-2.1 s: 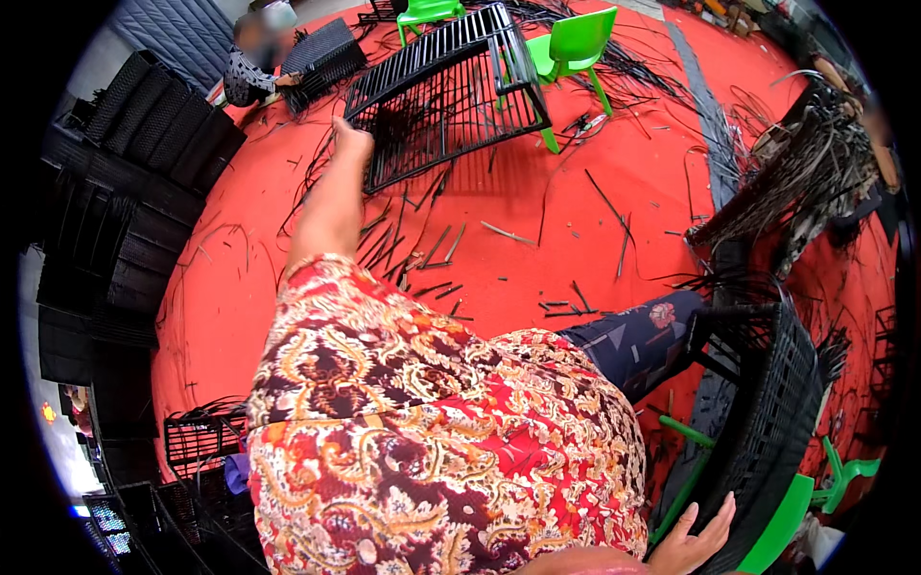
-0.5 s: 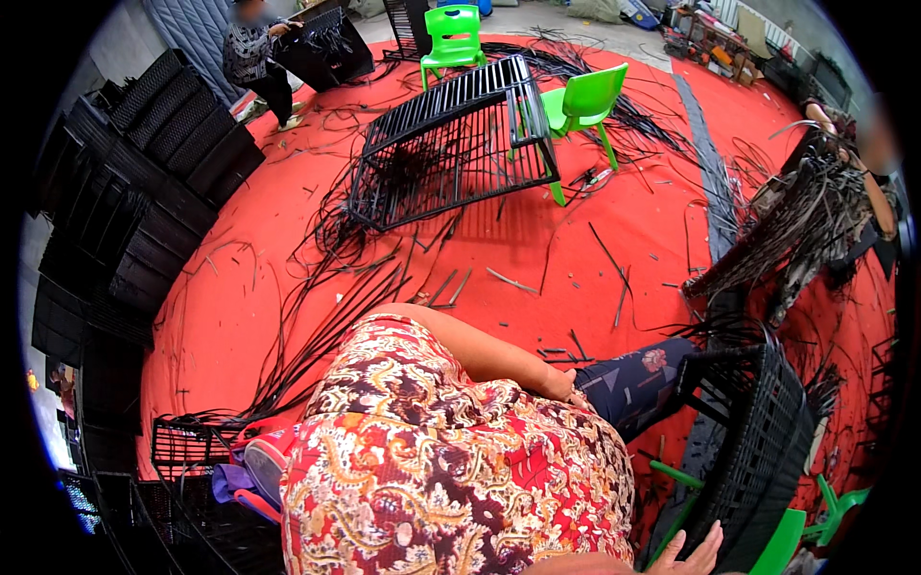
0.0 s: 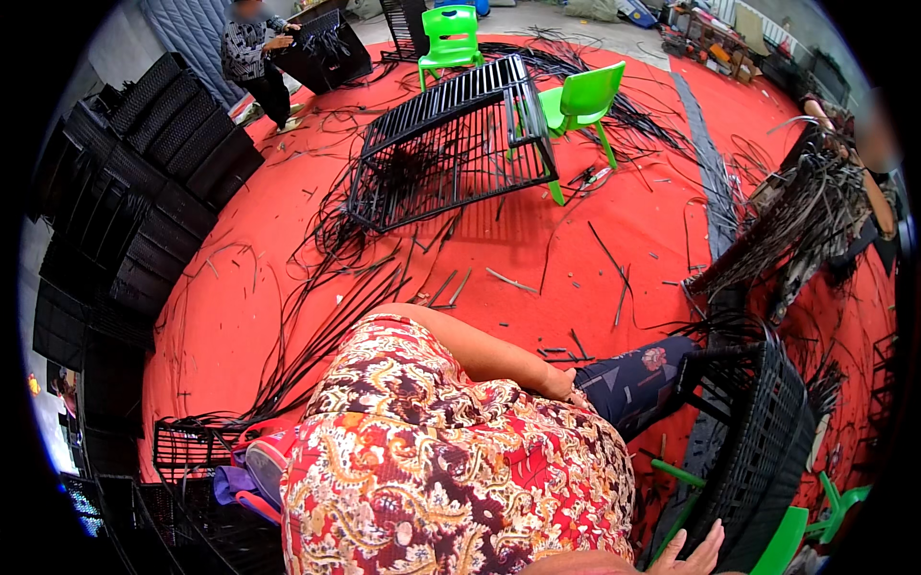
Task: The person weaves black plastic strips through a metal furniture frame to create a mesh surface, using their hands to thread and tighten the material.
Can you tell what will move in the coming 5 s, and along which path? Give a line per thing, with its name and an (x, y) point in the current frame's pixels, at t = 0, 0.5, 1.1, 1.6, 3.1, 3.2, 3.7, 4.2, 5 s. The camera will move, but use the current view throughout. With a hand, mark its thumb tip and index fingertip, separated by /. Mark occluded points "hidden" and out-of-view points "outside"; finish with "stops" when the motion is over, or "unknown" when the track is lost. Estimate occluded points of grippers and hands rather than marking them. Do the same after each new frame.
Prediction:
left hand: (584, 415)/(569, 376) (578, 411)/(570, 379) (576, 392)/(572, 373) (578, 392)/(573, 370) (641, 419)/(637, 413) (690, 477)/(691, 480) outside outside outside
right hand: (685, 528)/(723, 517) (685, 529)/(723, 517) (685, 528)/(722, 517) (686, 523)/(724, 512) (659, 557)/(692, 555) outside outside outside outside

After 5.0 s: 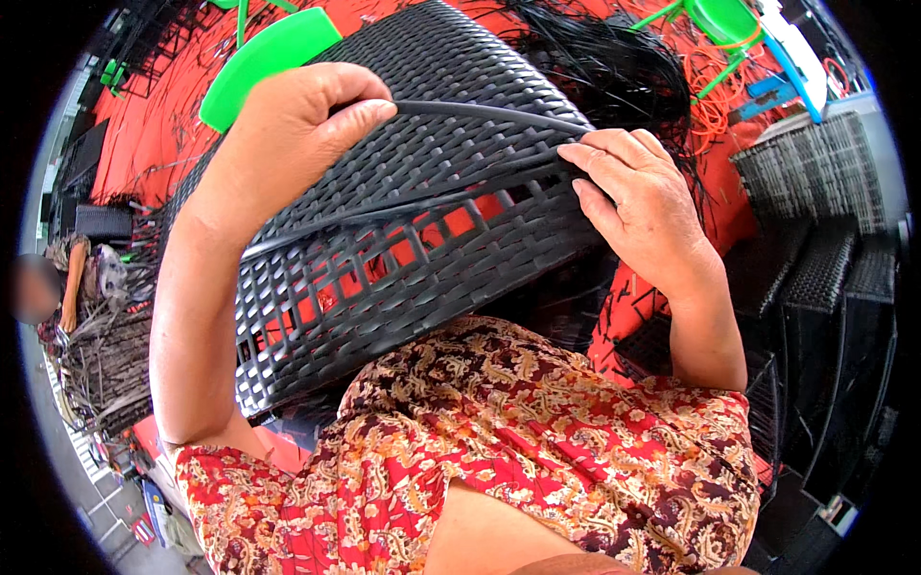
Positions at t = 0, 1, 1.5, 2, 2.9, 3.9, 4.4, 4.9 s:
black plastic weaving strip: (475, 112) (472, 272) (261, 7) (657, 207) (671, 127) (633, 148) (622, 165) (594, 151)
left hand: (388, 114)/(382, 98) (244, 375)/(260, 385) (235, 319)/(269, 332) (382, 314)/(390, 316) (463, 181)/(444, 215) (441, 199)/(419, 195) (555, 359)/(564, 326) (536, 220)/(553, 203)
right hand: (587, 183)/(579, 159) (726, 152)/(729, 129) (692, 186)/(684, 163) (812, 160)/(784, 142) (736, 149)/(728, 143) (679, 153)/(678, 159) (648, 164)/(655, 175) (621, 146)/(627, 144)

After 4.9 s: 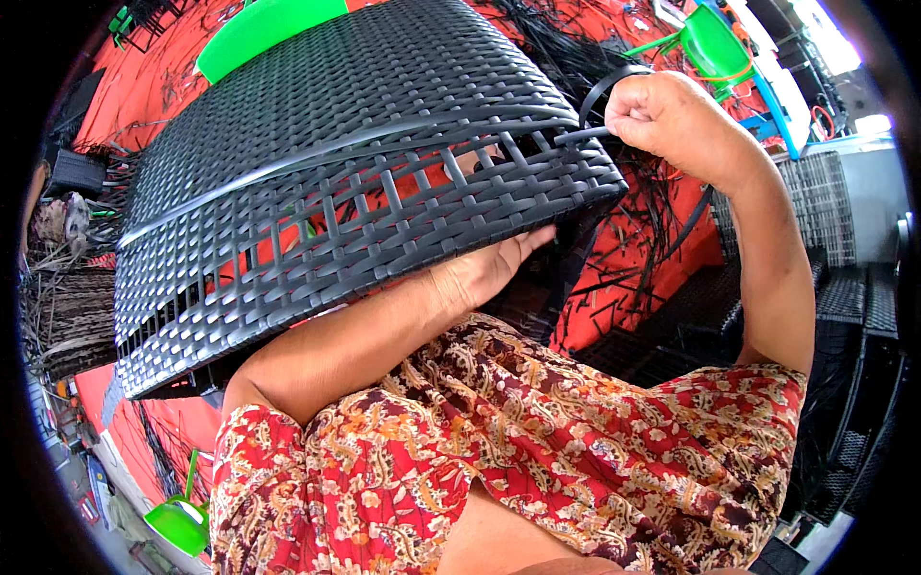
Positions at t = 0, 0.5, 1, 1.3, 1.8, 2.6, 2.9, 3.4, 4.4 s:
black plastic weaving strip: (590, 132) (570, 119) (554, 121) (545, 119) (535, 133) (511, 145) (507, 153) (486, 160) (492, 145)
right hand: (618, 127)/(623, 129) (588, 136)/(606, 143) (575, 138)/(594, 137) (574, 137)/(581, 126) (552, 147)/(545, 132) (532, 155)/(537, 153) (526, 152)/(519, 143) (509, 156)/(498, 149) (506, 140)/(506, 129)

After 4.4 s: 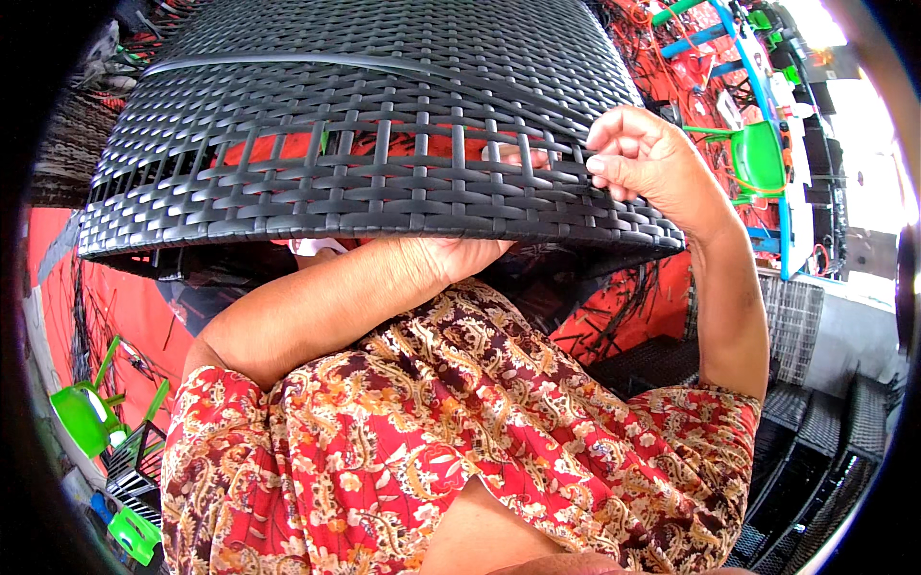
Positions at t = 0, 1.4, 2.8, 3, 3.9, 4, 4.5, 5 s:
black plastic weaving strip: (578, 158) (539, 154) (483, 142) (481, 150) (507, 150) (507, 150) (512, 149) hidden
left hand: (492, 149)/(529, 154) (489, 152)/(521, 154) (438, 157)/(463, 152) (435, 160)/(461, 152) (441, 141)/(467, 138) (448, 141)/(472, 138) (461, 144)/(483, 141) (440, 148)/(463, 148)
right hand: (595, 161)/(596, 151) (548, 155)/(549, 147) (505, 165)/(492, 147) (502, 165)/(486, 152) (524, 157)/(527, 148) (525, 154)/(528, 146) (526, 150)/(531, 141) (512, 160)/(515, 150)

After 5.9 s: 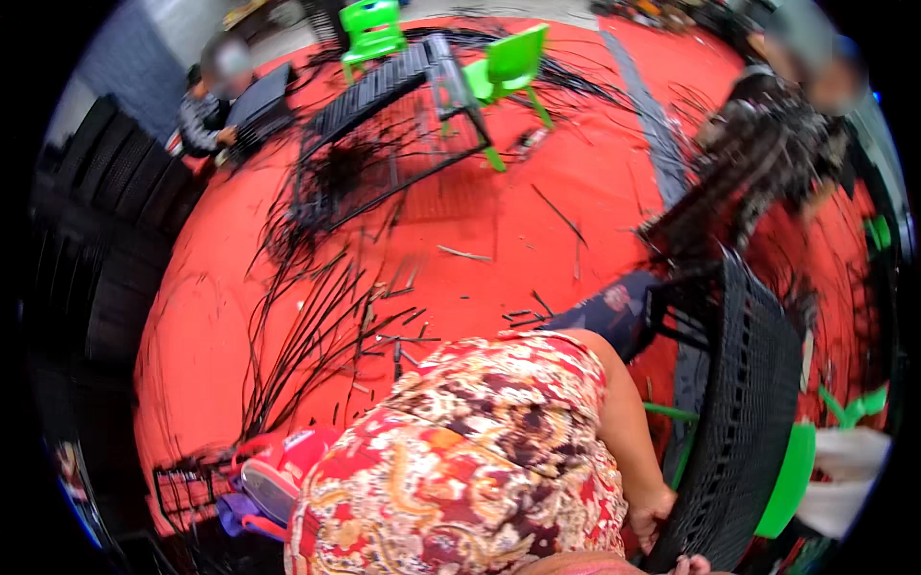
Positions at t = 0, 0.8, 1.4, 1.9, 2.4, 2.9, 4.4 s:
black plastic weaving strip: hidden (674, 540) (659, 551) (675, 528) (674, 525) (671, 520) (688, 512)
left hand: (686, 534)/(684, 551) (664, 520)/(662, 534) (663, 509)/(660, 524) (667, 497)/(667, 510) (667, 479)/(667, 497) (667, 483)/(663, 494) (688, 465)/(688, 493)
right hand: (684, 558)/(685, 557) (673, 550)/(671, 551) (652, 564)/(658, 565) (671, 538)/(675, 534) (679, 532)/(683, 532) (671, 526)/(675, 533) (700, 513)/(694, 513)

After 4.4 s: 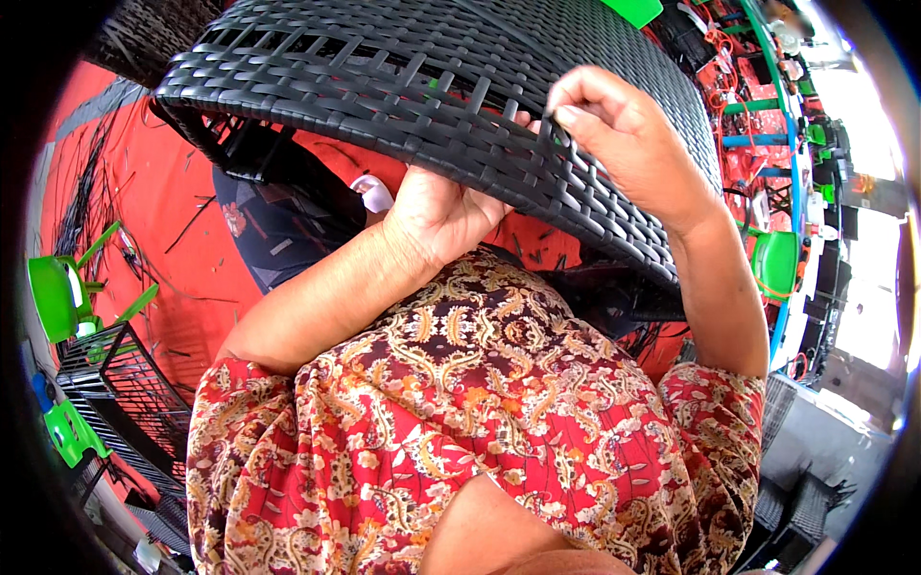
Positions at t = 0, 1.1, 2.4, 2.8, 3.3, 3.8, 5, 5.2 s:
black plastic weaving strip: (547, 134) (516, 120) (503, 88) (501, 94) (483, 101) hidden hidden hidden
left hand: (462, 108)/(515, 119) (451, 116)/(490, 117) (442, 118)/(467, 107) (426, 107)/(460, 97) (436, 116)/(458, 105) (455, 109)/(476, 85) (428, 55)/(457, 47) (422, 57)/(453, 50)
right hand: (560, 115)/(556, 122) (526, 128)/(548, 134) (489, 53)/(486, 48) (516, 91)/(511, 80) (493, 107)/(500, 90) (484, 82)/(484, 75) (476, 27)/(474, 26) (477, 28)/(477, 32)

